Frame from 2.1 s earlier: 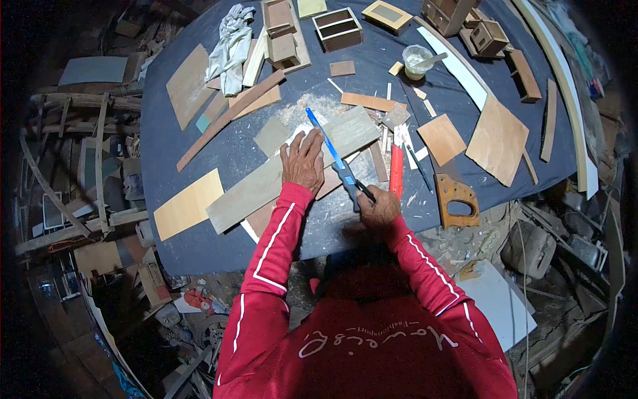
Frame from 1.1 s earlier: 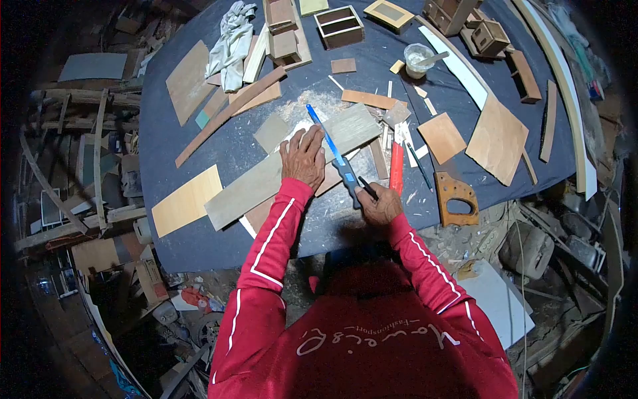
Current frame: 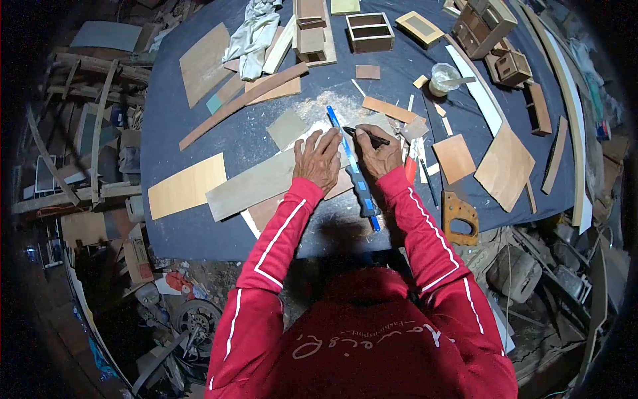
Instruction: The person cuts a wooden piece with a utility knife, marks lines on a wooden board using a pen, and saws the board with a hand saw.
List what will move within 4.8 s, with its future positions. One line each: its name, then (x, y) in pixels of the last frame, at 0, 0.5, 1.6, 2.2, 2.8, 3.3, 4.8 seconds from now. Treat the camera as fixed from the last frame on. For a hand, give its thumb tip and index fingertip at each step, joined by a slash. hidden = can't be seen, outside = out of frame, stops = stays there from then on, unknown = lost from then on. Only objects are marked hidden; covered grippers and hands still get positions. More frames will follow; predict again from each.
black pen: (368, 136) (363, 138) (392, 137) (374, 116) (366, 121) (361, 137) (458, 155)
right hand: (360, 133)/(359, 130) (357, 134)/(356, 134) (377, 137)/(381, 144) (363, 127)/(370, 132) (359, 119)/(359, 118) (357, 136)/(354, 131) (447, 157)/(458, 168)

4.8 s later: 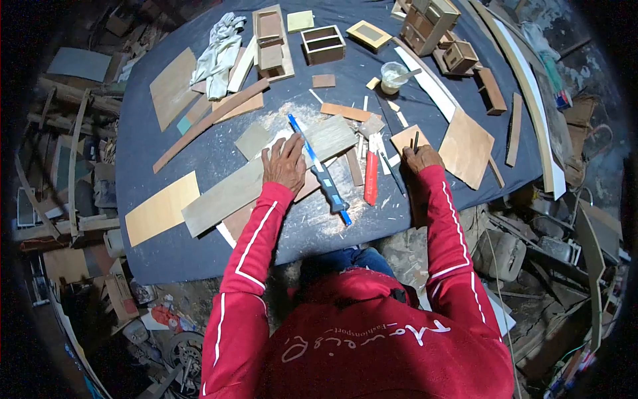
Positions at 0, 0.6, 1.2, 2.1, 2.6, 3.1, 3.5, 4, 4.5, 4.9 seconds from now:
black pen: (416, 143) (440, 148) stops
long blue tool with grey grip: (318, 168) (318, 168) (350, 149) (414, 142) stops
hand saw with wooden handle: (413, 183) (413, 183) (413, 183) (413, 183) (415, 185) (414, 192) (412, 196) (403, 213) (377, 213) (367, 215)
left hand: (300, 159)/(300, 140) (300, 158)/(300, 139) (301, 158)/(292, 133) (301, 158)/(295, 138) (300, 157)/(295, 139) (302, 156)/(288, 135) (308, 164)/(292, 138) (299, 175)/(286, 145) (322, 190)/(305, 149) (316, 194)/(299, 145)
right hand: (406, 147)/(419, 156) (356, 197)/(366, 190) (370, 193)/(366, 193) (425, 209)/(434, 204) (419, 225)/(430, 219) (422, 240)/(428, 242) (418, 244)/(424, 249) (409, 273)/(412, 277) (388, 272)/(391, 277) (384, 272)/(389, 275)

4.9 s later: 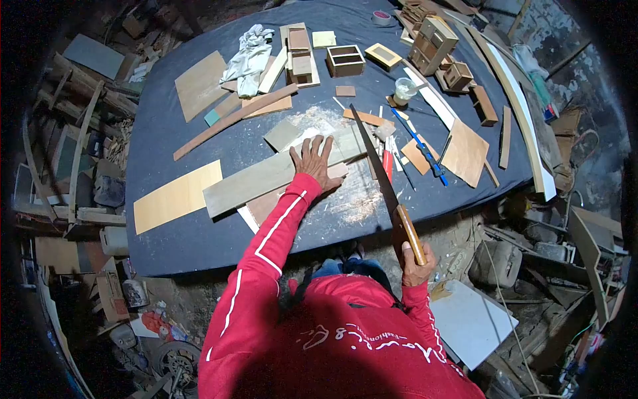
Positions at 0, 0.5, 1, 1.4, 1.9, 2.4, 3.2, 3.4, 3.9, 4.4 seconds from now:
hand saw with wooden handle: (390, 194) (390, 193) (372, 192) (370, 194) (371, 195) (370, 195) (380, 190) (380, 189) (382, 191) (381, 194)
left hand: (340, 183)/(328, 138) (334, 175)/(324, 147) (337, 166)/(324, 142) (336, 164)/(324, 141) (137, 215)/(134, 145) unknown
right hand: (407, 244)/(411, 248) (406, 244)/(411, 249) (392, 241)/(397, 244) (389, 239)/(396, 241) (388, 239)/(396, 240) (386, 240)/(394, 239) (396, 240)/(404, 222) (396, 239)/(404, 222) (396, 240)/(404, 223) (397, 245)/(403, 227)

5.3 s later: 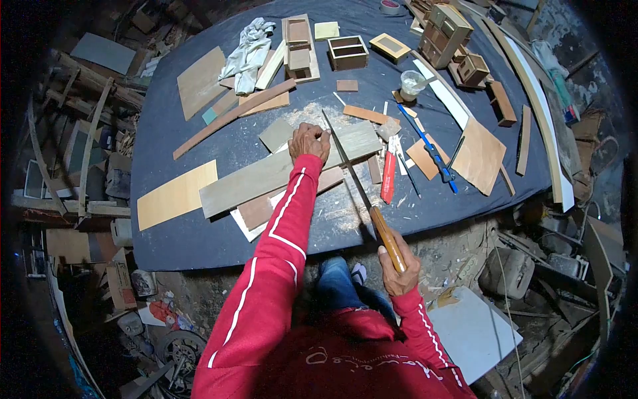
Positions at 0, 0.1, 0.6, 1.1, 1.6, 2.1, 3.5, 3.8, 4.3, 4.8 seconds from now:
hand saw with wooden handle: (366, 196) (367, 197) (365, 192) (368, 176) (369, 188) (371, 204) (359, 183) (366, 205) (365, 176) (362, 188)
right hand: (384, 248)/(391, 229) (386, 251)/(393, 231) (384, 246)/(390, 226) (384, 228)/(393, 208) (388, 243)/(396, 224) (390, 260)/(399, 239) (379, 234)/(385, 214) (387, 259)/(392, 237) (381, 228)/(391, 207) (380, 241)/(388, 222)

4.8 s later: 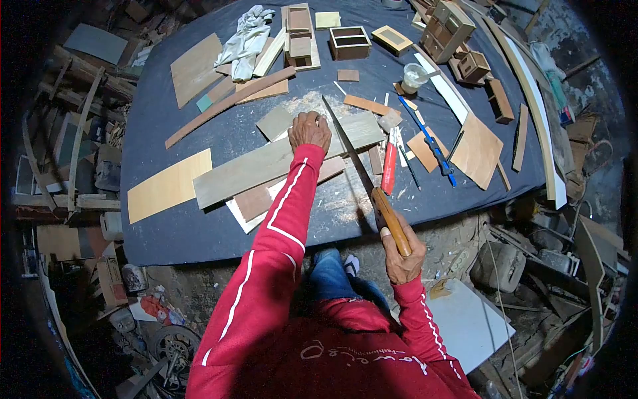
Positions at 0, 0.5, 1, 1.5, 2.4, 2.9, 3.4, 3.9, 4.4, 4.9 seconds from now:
hand saw with wooden handle: (368, 179) (373, 191) (362, 172) (374, 204) (365, 183) (367, 182) (361, 176) (360, 168) (355, 159) (356, 155)
left hand: (323, 118)/(317, 119) (321, 120)/(316, 118) (323, 134)/(318, 127) (325, 135)/(319, 126) (323, 130)/(315, 129) stops
right hand: (386, 232)/(393, 213) (391, 247)/(398, 226) (376, 222)/(386, 199) (390, 259)/(399, 234) (379, 236)/(390, 213) (381, 230)/(390, 208) (376, 225)/(385, 202) (378, 215)/(387, 194) (372, 207)/(379, 186) (370, 199)/(377, 178)

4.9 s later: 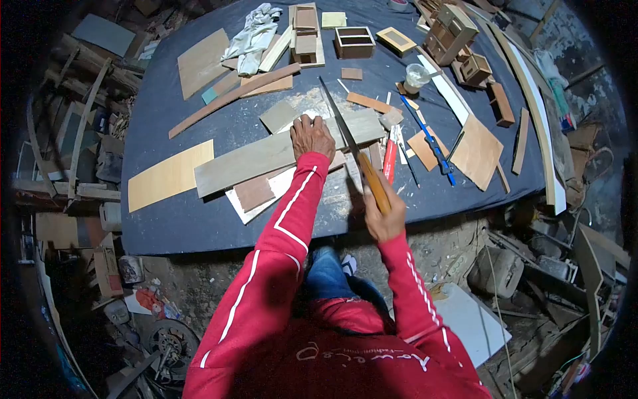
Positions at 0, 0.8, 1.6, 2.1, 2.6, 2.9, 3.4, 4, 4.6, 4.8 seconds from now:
hand saw with wooden handle: (356, 148) (372, 194) (372, 171) (372, 179) (364, 165) (376, 201) (374, 195) (369, 178) (356, 147) (370, 187)
right hand: (368, 191)/(377, 171) (387, 249)/(397, 227) (388, 222)/(397, 200) (387, 232)/(396, 211) (380, 212)/(389, 192) (389, 253)/(397, 231) (389, 250)/(399, 228) (384, 230)/(392, 208) (369, 191)/(375, 173) (386, 242)/(394, 221)

